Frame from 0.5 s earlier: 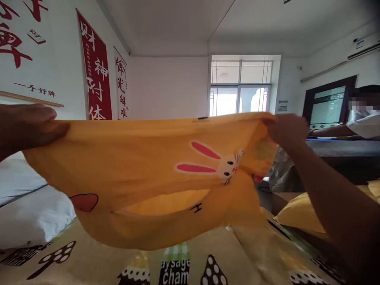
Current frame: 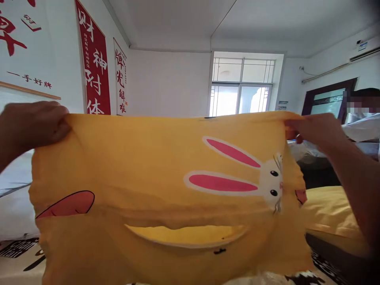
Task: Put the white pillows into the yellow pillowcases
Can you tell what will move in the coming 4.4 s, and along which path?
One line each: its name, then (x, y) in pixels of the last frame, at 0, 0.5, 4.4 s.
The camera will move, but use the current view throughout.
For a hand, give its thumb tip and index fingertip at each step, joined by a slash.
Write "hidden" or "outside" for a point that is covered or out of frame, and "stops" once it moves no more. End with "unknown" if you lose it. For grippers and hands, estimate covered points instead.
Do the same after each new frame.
yellow bunny-print pillowcase: (169, 202) (169, 215) (179, 229)
right hand: (286, 119)/(287, 132) (234, 176)/(233, 177) (218, 212)/(219, 207)

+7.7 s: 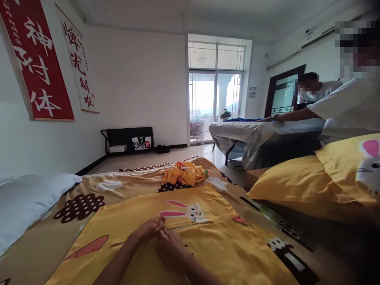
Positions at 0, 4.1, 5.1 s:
yellow bunny-print pillowcase: (169, 236) (104, 231) (104, 231)
white pillow: (27, 204) (187, 185) (194, 190)
left hand: (164, 225)/(166, 221) (136, 202)/(143, 190) (135, 222)/(138, 218)
right hand: (162, 243)/(157, 234) (199, 210)/(219, 162) (162, 189)/(151, 177)

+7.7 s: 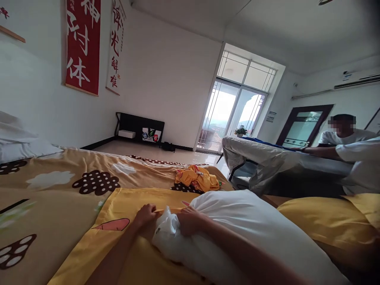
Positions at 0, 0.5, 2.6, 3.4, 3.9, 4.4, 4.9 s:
yellow bunny-print pillowcase: (142, 252) (138, 266) (140, 279) (143, 267) (164, 260) (174, 268) (132, 277)
white pillow: (240, 236) (232, 241) (254, 242) (262, 253) (260, 224) (272, 249) (263, 269)
left hand: (160, 213)/(154, 218) (155, 208)/(154, 211) (164, 273)/(173, 260) (169, 264)/(167, 270) (198, 244)/(189, 247) (194, 244)/(193, 242) outside
right hand: (185, 232)/(179, 226) (173, 237)/(161, 215) (169, 227)/(169, 229) (211, 270)/(198, 253) (202, 230)/(188, 217) (208, 258)/(194, 241) outside/(199, 250)

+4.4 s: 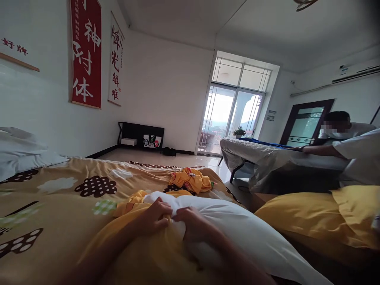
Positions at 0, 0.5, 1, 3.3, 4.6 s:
yellow bunny-print pillowcase: (145, 245) (113, 253) (119, 260) (120, 245) (104, 261)
white pillow: (235, 234) (217, 245) (214, 244) (212, 242) hidden
left hand: (165, 228)/(164, 226) (153, 266)/(154, 263) (145, 216)/(145, 215) (166, 195)/(165, 199) (180, 265)/(180, 268)
right hand: (180, 243)/(171, 230) (182, 263)/(168, 232) (165, 229)/(162, 207) (168, 197)/(166, 195) unknown

